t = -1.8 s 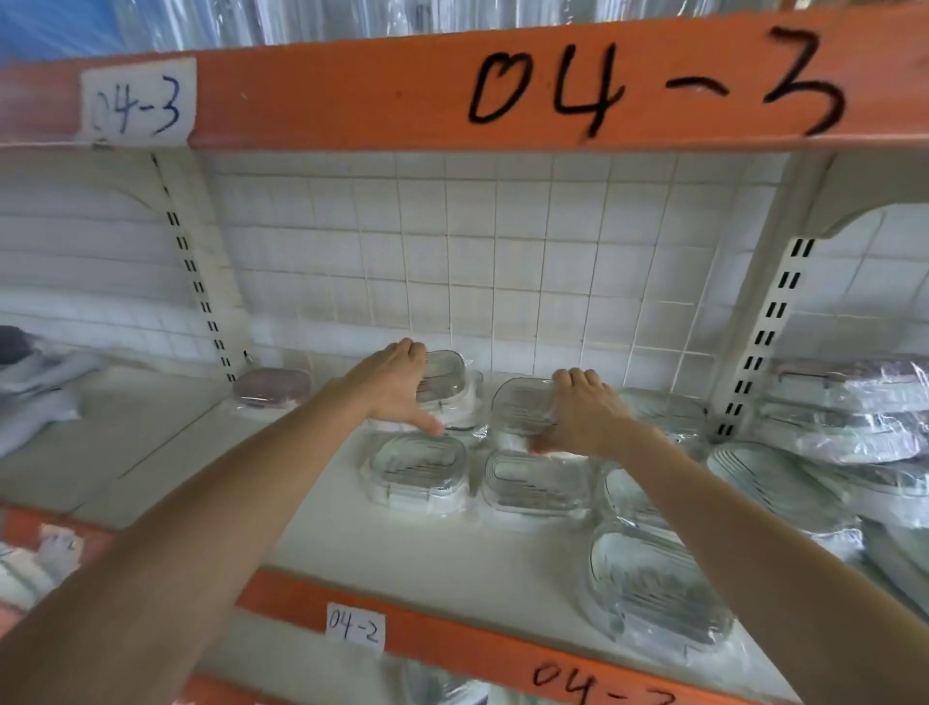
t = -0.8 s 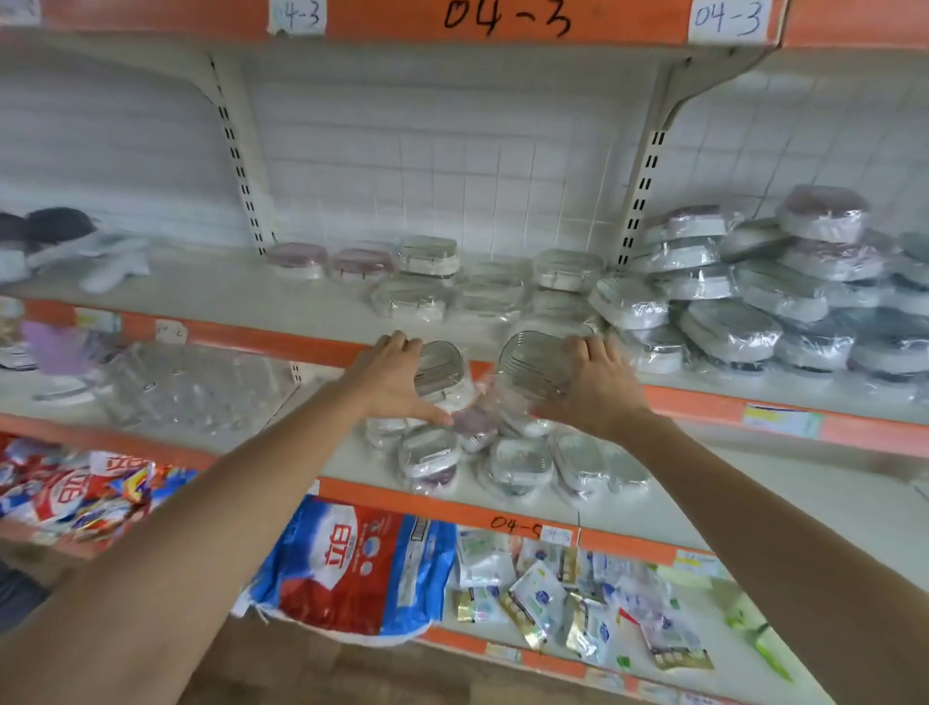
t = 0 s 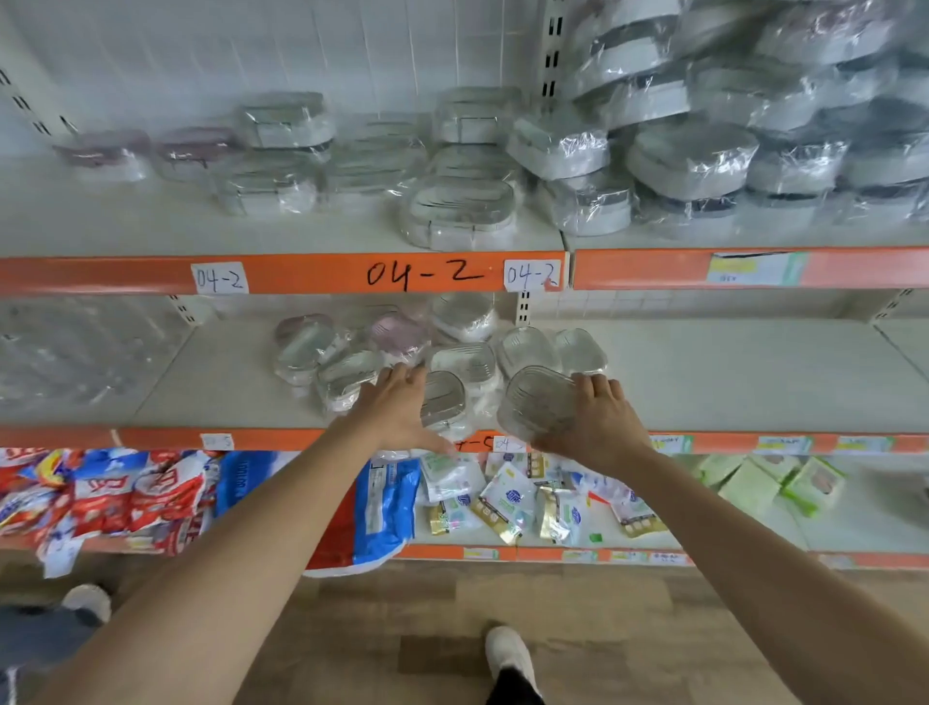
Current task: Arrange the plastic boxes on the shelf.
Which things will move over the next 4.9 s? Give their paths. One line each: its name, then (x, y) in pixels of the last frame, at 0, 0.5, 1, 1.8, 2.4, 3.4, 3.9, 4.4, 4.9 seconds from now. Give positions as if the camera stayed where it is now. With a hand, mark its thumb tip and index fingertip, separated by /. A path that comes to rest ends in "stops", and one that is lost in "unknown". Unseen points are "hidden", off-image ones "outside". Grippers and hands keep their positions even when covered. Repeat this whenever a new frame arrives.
clear box with grey-green lid: (441, 401) (429, 347) (414, 332) (400, 336) stops
clear box with grey-green lid: (537, 403) (508, 341) (518, 336) (531, 342) stops
wrapped box with pink lid: (627, 15) (627, 15) (627, 15) (627, 15) (627, 15) (627, 15) (627, 15) (627, 15) (606, 24)
left hand: (457, 452)/(423, 362) (445, 373)/(406, 317) (429, 351)/(392, 306) (429, 379)/(420, 354) (358, 428)/(342, 420) (317, 262)/(303, 213) (417, 172)/(403, 142) (540, 150)/(554, 80) (522, 179)/(580, 88)
right hand: (527, 437)/(573, 373) (499, 365)/(537, 321) (506, 354)/(543, 323) (484, 378)/(496, 345) (435, 434)/(436, 382) (462, 228)/(479, 165) (524, 141)/(547, 94) (615, 22)/outside outside

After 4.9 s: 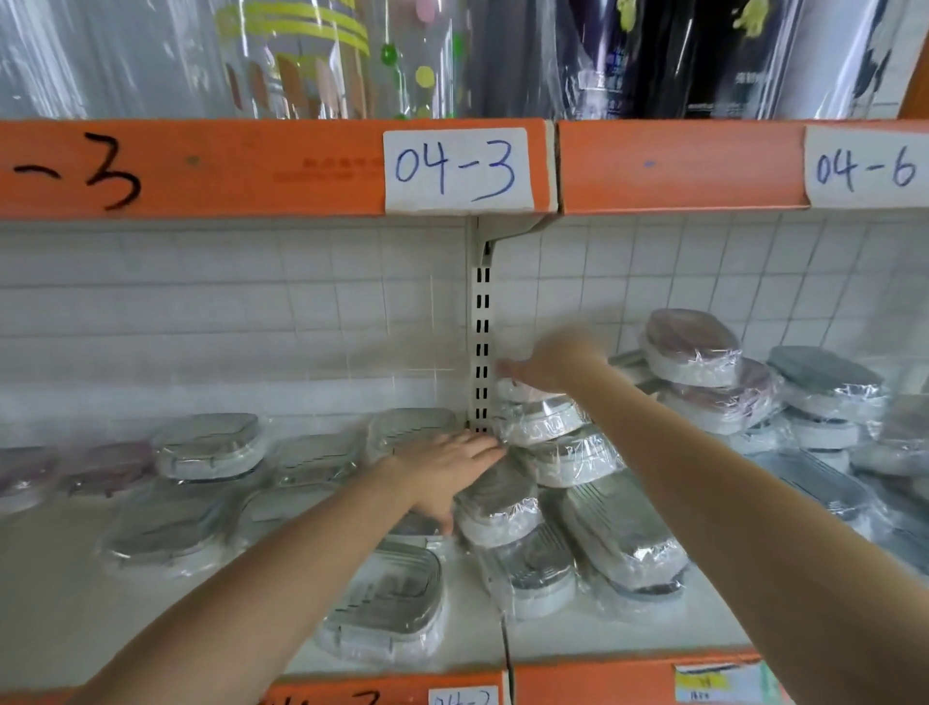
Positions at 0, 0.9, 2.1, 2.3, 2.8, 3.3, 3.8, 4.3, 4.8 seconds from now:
wrapped white box with grey lid: (496, 501) (493, 482) outside outside outside outside outside outside outside
wrapped box with pink lid: (525, 384) (560, 370) outside outside outside (651, 688) (616, 653) (631, 665) (631, 665)
left hand: (456, 530)/(508, 434) (482, 539)/(484, 420) outside outside outside outside outside/(581, 678) outside outside
right hand: (494, 364)/(551, 351) (535, 376)/(596, 346) outside outside outside outside/(675, 673) (609, 675)/(632, 622) outside/(655, 689) outside

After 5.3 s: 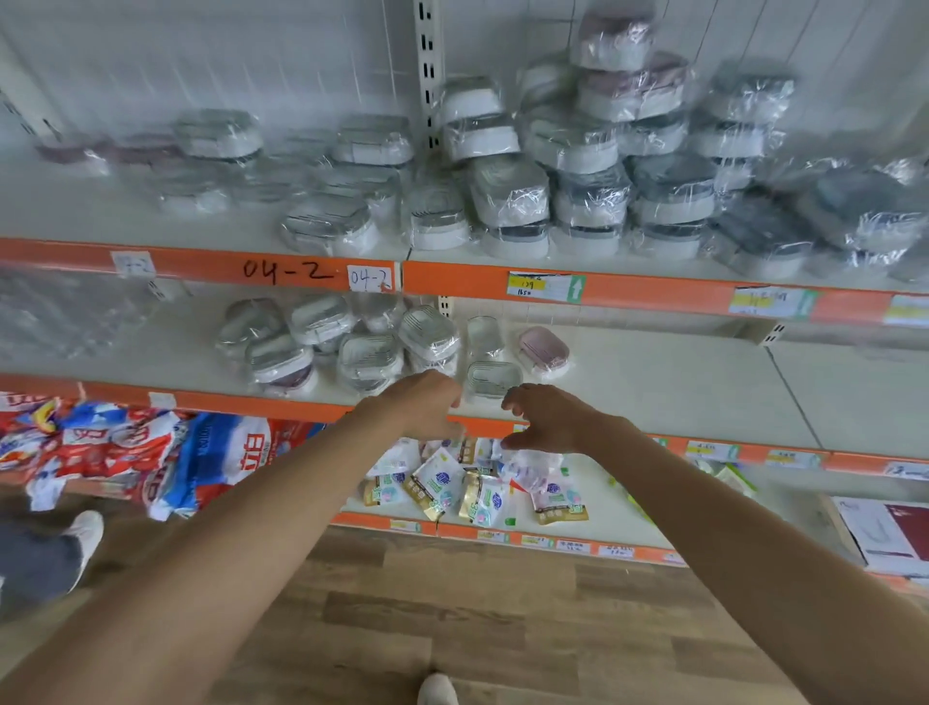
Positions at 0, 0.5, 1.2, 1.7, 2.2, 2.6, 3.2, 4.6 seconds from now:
wrapped white box with grey lid: (470, 99) (470, 99) (470, 99) (475, 102) (483, 130) (467, 125) (454, 116) (558, 394)
wrapped box with pink lid: (615, 39) (615, 39) (615, 39) (615, 39) (612, 27) (613, 26) (566, 51) (636, 398)
left hand: (463, 425)/(455, 402) (460, 331)/(446, 318) (430, 165)/(425, 139) (479, 50)/(451, 92) (517, 95)/(469, 99) (493, 100)/(464, 101) (454, 141)/(432, 66) (546, 423)/(544, 362)
right hand: (500, 440)/(502, 401) (517, 357)/(521, 311) (480, 167)/(500, 119) (539, 45)/(582, 2) (566, 14)/outside (573, 18)/outside (528, 76)/(605, 8) (621, 411)/(656, 374)

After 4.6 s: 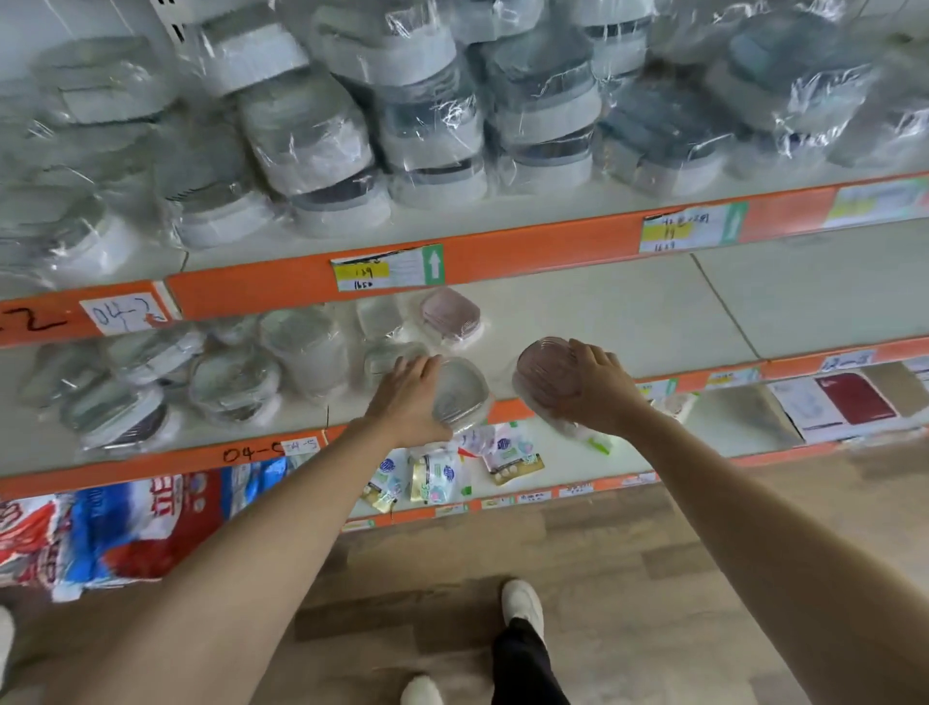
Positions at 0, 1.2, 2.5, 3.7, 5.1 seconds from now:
wrapped white box with grey lid: (457, 392) (381, 301) (359, 315) stops
wrapped box with pink lid: (550, 378) (440, 308) (434, 316) stops
clear box with grey-green lid: (105, 80) (105, 80) (105, 80) (105, 80) (139, 81)
wrapped white box with grey lid: (247, 51) (247, 51) (247, 51) (247, 51) (257, 82)
left hand: (452, 429)/(438, 350) (402, 305)/(344, 287) (336, 495)/(318, 459) (167, 105)/(151, 86) (137, 119)/(110, 20)
right hand: (536, 397)/(572, 337) (428, 326)/(455, 272) (389, 501)/(394, 463) (284, 72)/(300, 18) (189, 73)/outside

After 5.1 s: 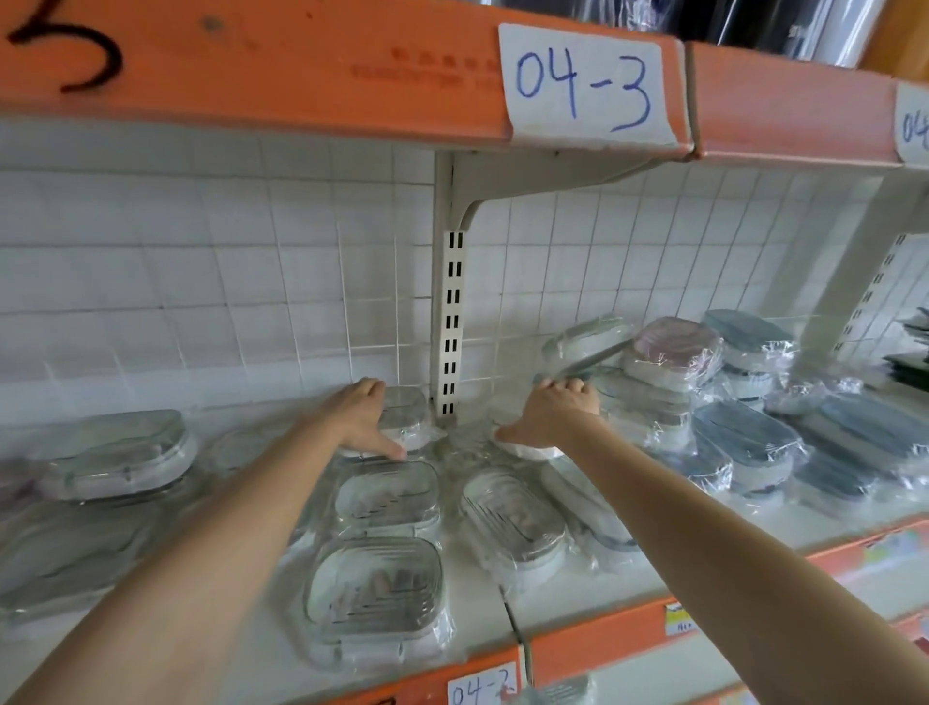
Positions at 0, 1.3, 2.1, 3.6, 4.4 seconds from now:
clear box with grey-green lid: (399, 419) (588, 606) outside (558, 636) (551, 663)
wrapped white box with grey lid: (525, 432) (686, 548) outside (615, 638) (630, 648)
left hand: (407, 454)/(383, 375) (658, 692)/(537, 561) outside (588, 670)/(532, 602) outside
right hand: (492, 432)/(548, 372) (716, 620)/(719, 495) outside (615, 667)/(629, 602) outside

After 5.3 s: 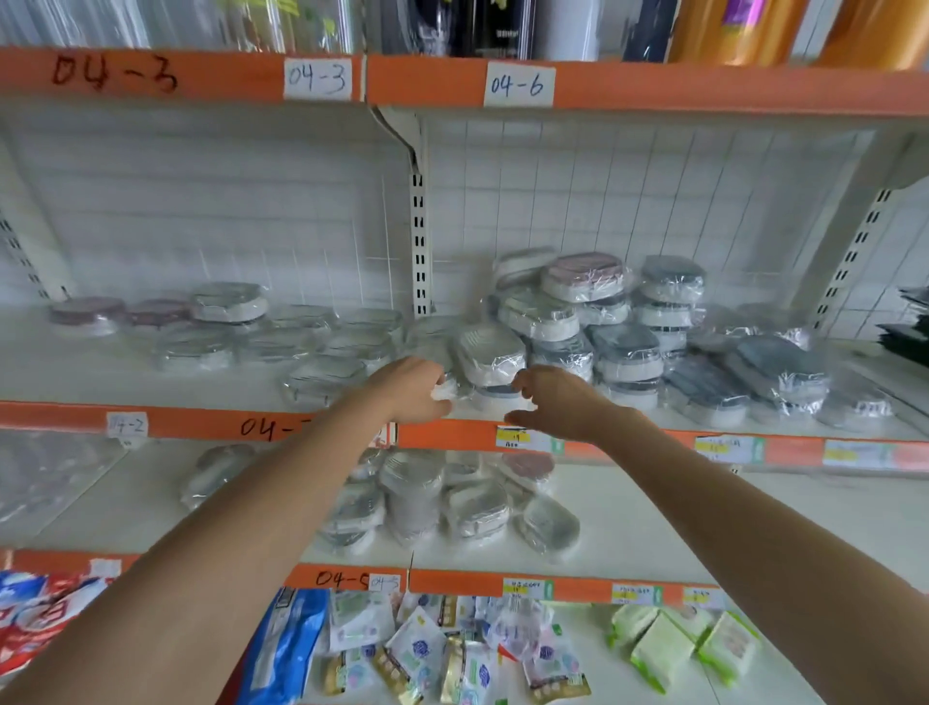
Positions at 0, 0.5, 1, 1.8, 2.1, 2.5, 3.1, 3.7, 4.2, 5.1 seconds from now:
wrapped white box with grey lid: (433, 363) (433, 363) (433, 363) (430, 371) (430, 353) (443, 352) (450, 427) (446, 537) (485, 507) (492, 482)
wrapped box with ribbed grey lid: (491, 353) (491, 353) (478, 347) (483, 354) (489, 344) (495, 338) (508, 390) (528, 534) (554, 527) (545, 498)
left hand: (451, 402)/(437, 382) (415, 372)/(427, 344) (418, 388)/(454, 337) (400, 389)/(457, 340) (408, 382)/(445, 320) (435, 385)/(435, 312) (456, 467)/(416, 392) (452, 587)/(417, 499) (494, 548)/(449, 493) (507, 499)/(469, 456)
right hand: (504, 416)/(511, 387) (473, 351)/(510, 325) (451, 351)/(511, 321) (454, 356)/(522, 334) (463, 336)/(502, 348) (484, 344)/(515, 341) (506, 432)/(545, 376) (524, 575)/(557, 506) (544, 554)/(581, 520) (531, 515)/(569, 481)

